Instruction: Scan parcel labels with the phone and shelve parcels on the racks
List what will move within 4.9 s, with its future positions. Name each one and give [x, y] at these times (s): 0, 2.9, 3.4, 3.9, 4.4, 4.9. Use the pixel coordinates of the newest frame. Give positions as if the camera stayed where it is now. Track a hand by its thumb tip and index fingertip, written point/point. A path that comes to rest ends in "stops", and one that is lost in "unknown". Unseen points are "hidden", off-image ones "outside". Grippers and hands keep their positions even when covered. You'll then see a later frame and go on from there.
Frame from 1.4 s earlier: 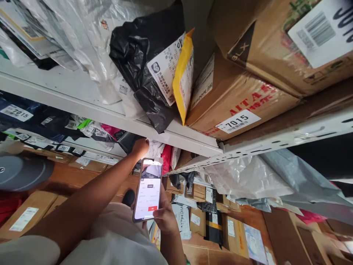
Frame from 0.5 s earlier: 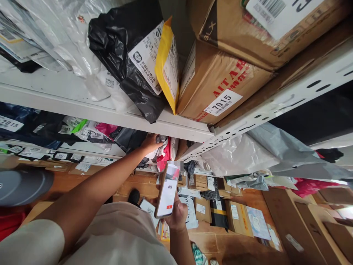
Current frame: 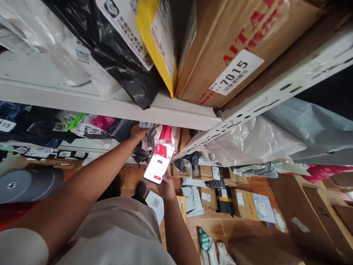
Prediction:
smartphone: [159, 163] [169, 153] [169, 153] [169, 153] [168, 155] [165, 163]
right hand: [161, 177]/[164, 156] [166, 151]/[168, 149] [167, 151]/[168, 149] [167, 152]/[169, 149] [167, 154]/[167, 151] [174, 163]/[165, 155]

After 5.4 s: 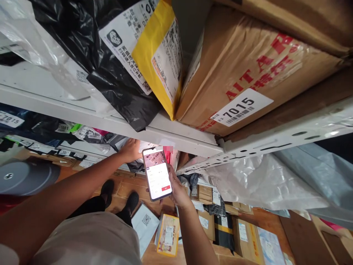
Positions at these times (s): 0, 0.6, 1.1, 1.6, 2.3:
smartphone: [157, 173] [158, 173] [158, 174] [156, 174] [156, 183]
left hand: [146, 153]/[140, 146] [146, 153]/[140, 147] [145, 152]/[141, 148] [144, 153]/[140, 149] [152, 161]/[155, 156]
right hand: [170, 173]/[161, 164] [171, 172]/[162, 165] [168, 178]/[162, 163] [157, 195]/[164, 163] [158, 211]/[165, 171]

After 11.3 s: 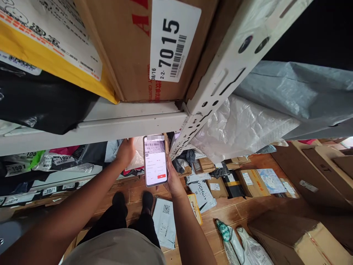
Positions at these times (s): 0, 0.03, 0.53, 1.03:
smartphone: [156, 160] [156, 160] [153, 166] [153, 175]
right hand: [167, 161]/[158, 153] [167, 161]/[158, 153] [154, 186]/[157, 158] [152, 197]/[160, 164]

